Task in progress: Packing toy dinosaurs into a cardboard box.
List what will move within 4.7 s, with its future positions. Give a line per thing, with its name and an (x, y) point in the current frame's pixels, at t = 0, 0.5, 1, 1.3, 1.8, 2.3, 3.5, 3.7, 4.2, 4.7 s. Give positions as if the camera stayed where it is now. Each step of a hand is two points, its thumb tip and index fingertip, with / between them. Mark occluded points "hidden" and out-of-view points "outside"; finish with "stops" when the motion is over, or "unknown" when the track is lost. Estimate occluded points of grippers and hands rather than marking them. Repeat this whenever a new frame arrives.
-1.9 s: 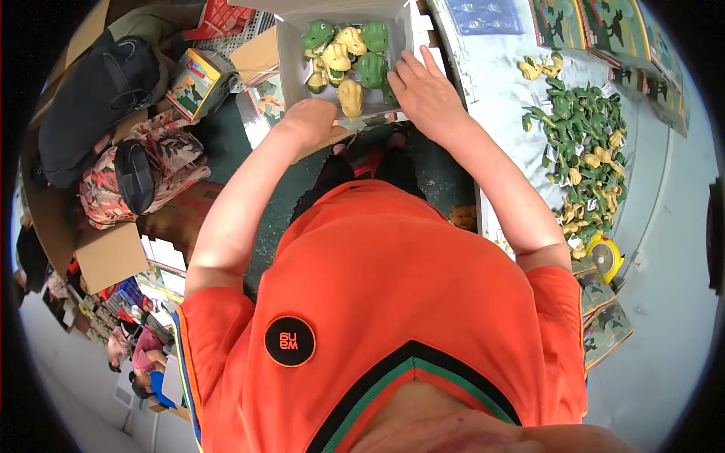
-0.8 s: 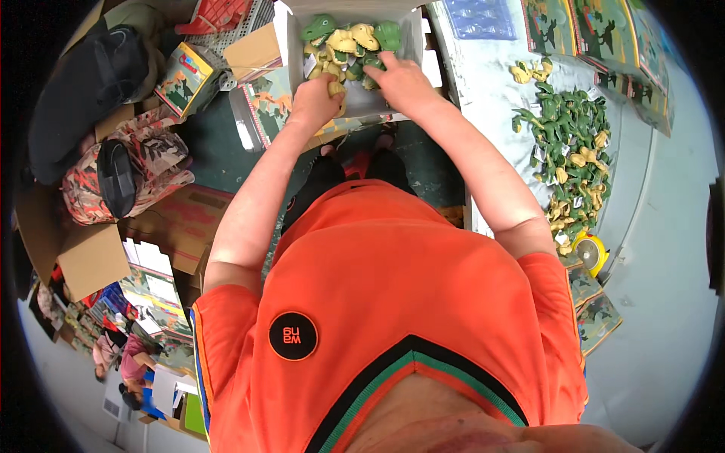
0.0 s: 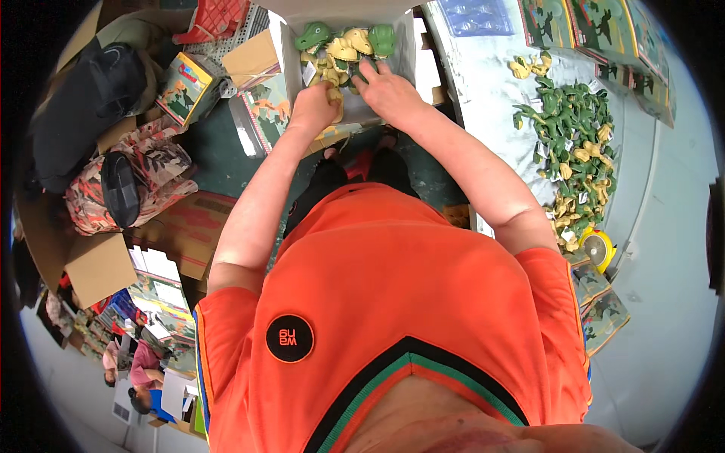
yellow toy dinosaur: (334, 100) (334, 85) (353, 95) (347, 89) (342, 81) (367, 107) stops
yellow toy dinosaur: (340, 50) (340, 50) (344, 68) (321, 63) (321, 77) (322, 76) (323, 98) stops
yellow toy dinosaur: (359, 40) (359, 40) (359, 40) (359, 40) (359, 40) hidden hidden hidden hidden (360, 60)
green toy dinosaur: (314, 35) (314, 35) (314, 35) (314, 35) (314, 35) (312, 49) (347, 50) (348, 51) (358, 48) (358, 37)
left hand: (339, 100)/(333, 85) (345, 95)/(334, 85) (340, 74)/(355, 52) (319, 91)/(329, 71) (323, 107)/(332, 82) (325, 113)/(354, 89) (328, 64)/(332, 61) (332, 54)/(338, 40) (352, 87)/(351, 48) (339, 72)/(349, 58)
right hand: (370, 93)/(358, 80) (353, 102)/(340, 82) (359, 115)/(356, 84) (354, 108)/(352, 85) (349, 109)/(347, 93) (317, 54)/(310, 42) (363, 47)/(341, 40) (357, 50)/(342, 46) (365, 52)/(345, 48) (373, 50)/(352, 46)

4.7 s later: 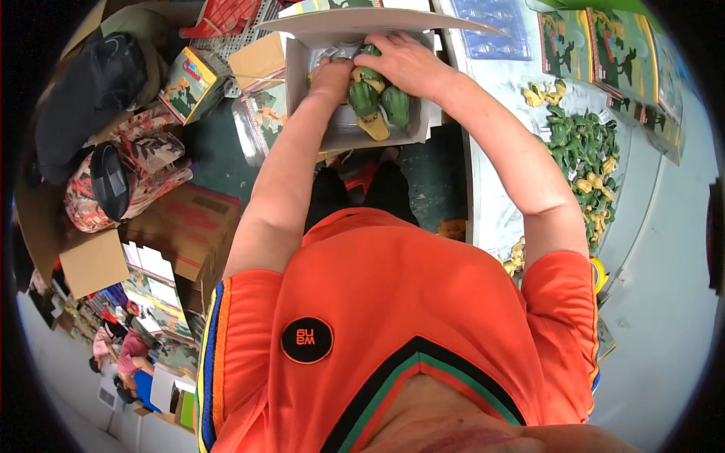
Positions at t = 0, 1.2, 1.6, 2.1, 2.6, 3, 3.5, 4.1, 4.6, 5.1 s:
yellow toy dinosaur: (326, 124) (326, 124) (326, 124) (326, 124) (326, 124) (326, 124) (308, 116) (292, 109) (302, 109) (296, 111)
yellow toy dinosaur: (368, 77) (362, 77) (367, 87) (353, 91) (341, 80) (341, 87) (330, 76) (318, 54) (342, 81) (358, 81)
green toy dinosaur: (369, 54) (371, 65) (376, 67) (373, 73) (362, 70) hidden hidden hidden hidden (364, 40)
green toy dinosaur: (364, 100) (364, 100) (364, 100) (364, 100) (364, 100) (364, 100) (364, 100) hidden hidden (330, 100)
left hand: (345, 82)/(356, 68) (357, 85)/(371, 68) (370, 71)/(370, 72) (356, 77)/(354, 68) (340, 81)/(345, 65) (338, 75)/(336, 63) (329, 75)/(326, 64) (342, 131)/(342, 105) (348, 136)/(347, 106) (330, 141)/(335, 116)
right hand: (383, 65)/(361, 59) (387, 68)/(362, 53) (395, 74)/(364, 52) (392, 73)/(363, 57) (386, 74)/(356, 54) (347, 71)/(329, 60) (341, 75)/(326, 61) (339, 66)/(337, 60) (331, 69)/(336, 66) (336, 62)/(340, 63)

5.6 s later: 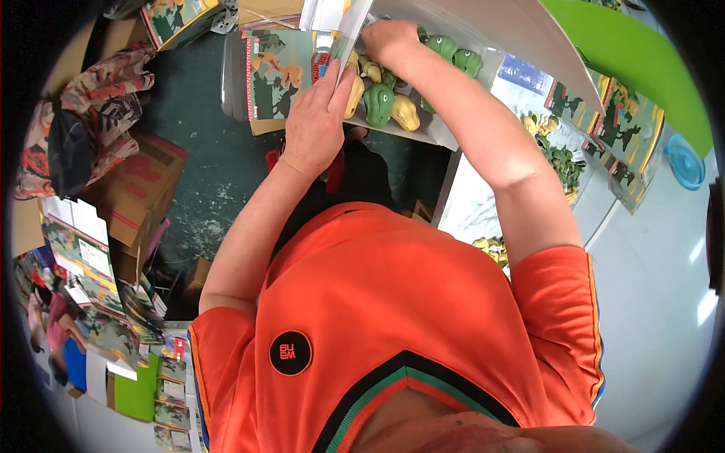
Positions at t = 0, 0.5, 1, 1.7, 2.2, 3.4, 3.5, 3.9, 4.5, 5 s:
yellow toy dinosaur: (406, 112) (406, 112) hidden hidden hidden hidden hidden hidden (384, 96) (388, 102)
yellow toy dinosaur: (398, 62) (396, 58) (424, 38) stops
green toy dinosaur: (378, 104) (378, 104) (372, 100) (392, 111) (394, 96) (414, 78) (415, 78) (420, 81) (414, 93) (419, 94)
left hand: (341, 104)/(350, 67) (329, 104)/(351, 68) (323, 101)/(345, 63) (368, 158)/(390, 145) (384, 122)/(396, 85) (392, 114)/(404, 96) (389, 112)/(396, 93) (390, 120)/(397, 98) (391, 109)/(392, 84) (388, 121)/(388, 81)
right hand: (376, 40)/(375, 41) (370, 28)/(370, 26) (377, 123)/(363, 101) (406, 131)/(395, 105) (401, 124)/(419, 89) (408, 99)/(435, 74) (409, 95)/(438, 73) (411, 98)/(444, 80) (407, 113)/(432, 99) (408, 113)/(441, 96)

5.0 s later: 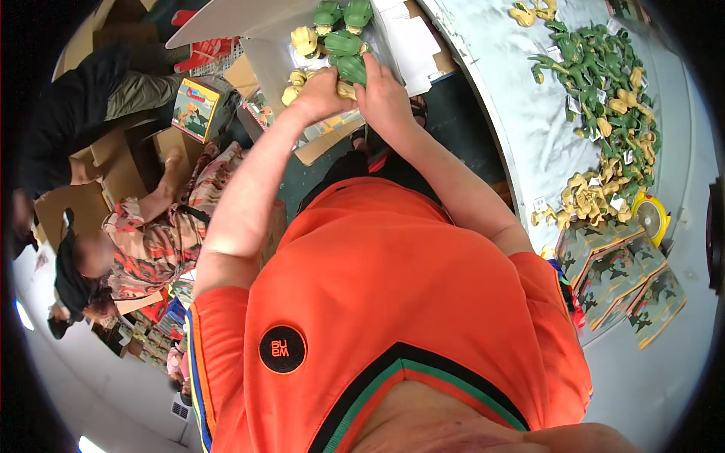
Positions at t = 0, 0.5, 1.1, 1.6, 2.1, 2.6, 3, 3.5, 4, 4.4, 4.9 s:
white cardboard box: (319, 54) (319, 54) (319, 54) (319, 54) (328, 55) (306, 52) (305, 55) (320, 67) (343, 72) (356, 84) (351, 82)
yellow toy dinosaur: (346, 91) (328, 100) (322, 97) (334, 97) (332, 77) (299, 75) (302, 76) (326, 81) (367, 95) stops
yellow toy dinosaur: (292, 95) (292, 95) (292, 95) (292, 95) (292, 95) (292, 95) (292, 95) (292, 95) (323, 110) (334, 128) (331, 120)
green toy dinosaur: (351, 69) (348, 68) (339, 74) (356, 66) hidden hidden hidden hidden (407, 97) (407, 97) (382, 88)
left hand: (355, 103)/(341, 76) (314, 104)/(332, 83) (308, 97)/(327, 71) (311, 91)/(316, 63) (299, 98)/(291, 73) (273, 101)/(261, 73) (273, 105)/(260, 74) (289, 110)/(275, 84) (307, 113)/(294, 88) (320, 125)/(306, 99) (331, 124)/(324, 98)
right hand: (356, 88)/(367, 57) (358, 87)/(367, 60) (357, 89)/(354, 61) (343, 111)/(324, 87) (340, 92)/(347, 79) (312, 83)/(316, 73) (313, 74)/(316, 68) (340, 85)/(340, 77) (329, 124)/(316, 110) (335, 133)/(334, 114) (387, 117)/(385, 103)

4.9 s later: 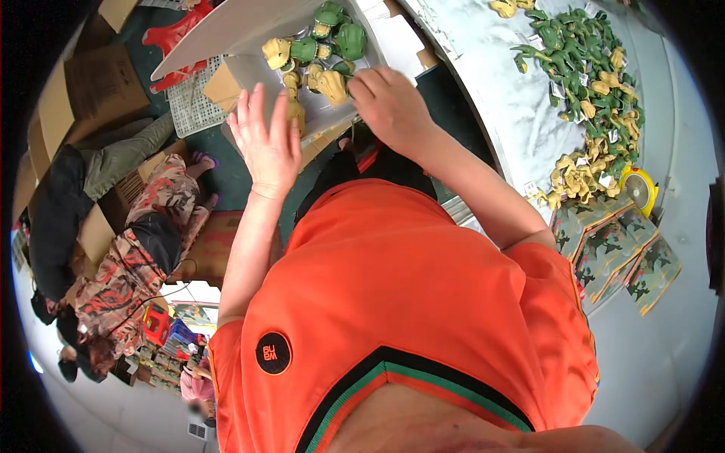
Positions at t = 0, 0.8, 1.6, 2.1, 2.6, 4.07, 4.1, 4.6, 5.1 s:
white cardboard box: (308, 66) (308, 66) (308, 66) (308, 66) (308, 66) (308, 66) (308, 66) (308, 66) (328, 68)
yellow toy dinosaur: (331, 86) (325, 88) (319, 82) (318, 76) hidden hidden hidden (312, 98) (315, 90)
yellow toy dinosaur: (293, 113) (288, 88) hidden hidden hidden (310, 122) stops
green toy dinosaur: (349, 77) (348, 85) (345, 76) (358, 71) (344, 84) (342, 105) (342, 105) (342, 105) (344, 89)
green toy dinosaur: (304, 50) (304, 50) (304, 50) (304, 50) (304, 50) (342, 60) (342, 60) (363, 67) (366, 68)
green toy dinosaur: (351, 41) (351, 41) (351, 41) (351, 41) (351, 41) (351, 41) (351, 41) (367, 45) (373, 38)
left hand: (294, 118)/(284, 89) (325, 112)/(326, 92) (323, 111)/(325, 90) (323, 107)/(330, 87) (320, 105)/(327, 85) (337, 75)/(340, 49) (335, 72)/(341, 47) (342, 53)/(378, 44) (342, 81)/(359, 56)
right hand: (356, 106)/(352, 89) (361, 107)/(351, 91) (368, 97)/(361, 85) (354, 104)/(355, 99) (348, 93)/(357, 83) (347, 82)/(335, 56) (347, 82)/(335, 57) (369, 97)/(367, 81) (391, 86)/(390, 76)

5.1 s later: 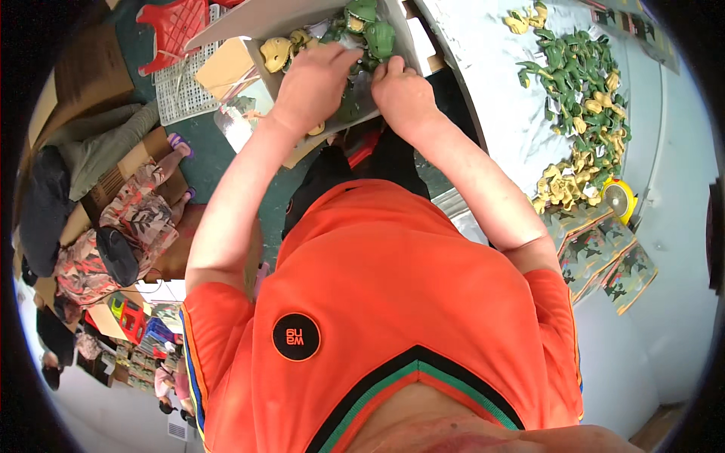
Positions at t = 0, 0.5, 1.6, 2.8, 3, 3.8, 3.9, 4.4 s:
green toy dinosaur: (361, 10) (361, 10) (361, 10) (331, 20) (336, 29) (349, 28) stops
green toy dinosaur: (343, 82) (346, 68) (348, 71) (372, 84) (371, 82) (360, 90) stops
green toy dinosaur: (368, 63) hidden (373, 47) (390, 69) stops
left hand: (343, 74)/(363, 50) (343, 115)/(354, 86) (342, 119)/(355, 99) (374, 106)/(355, 68) (367, 104)/(356, 70) (341, 132)/(341, 98) (329, 140)/(334, 109) (288, 111)/(285, 100)
right hand: (390, 84)/(390, 73) (394, 80)/(391, 70) (384, 87)/(381, 80) (356, 44)/(340, 36) (362, 44)/(346, 37) (403, 61)/(390, 44) (443, 85)/(436, 70) (496, 64)/(498, 59)

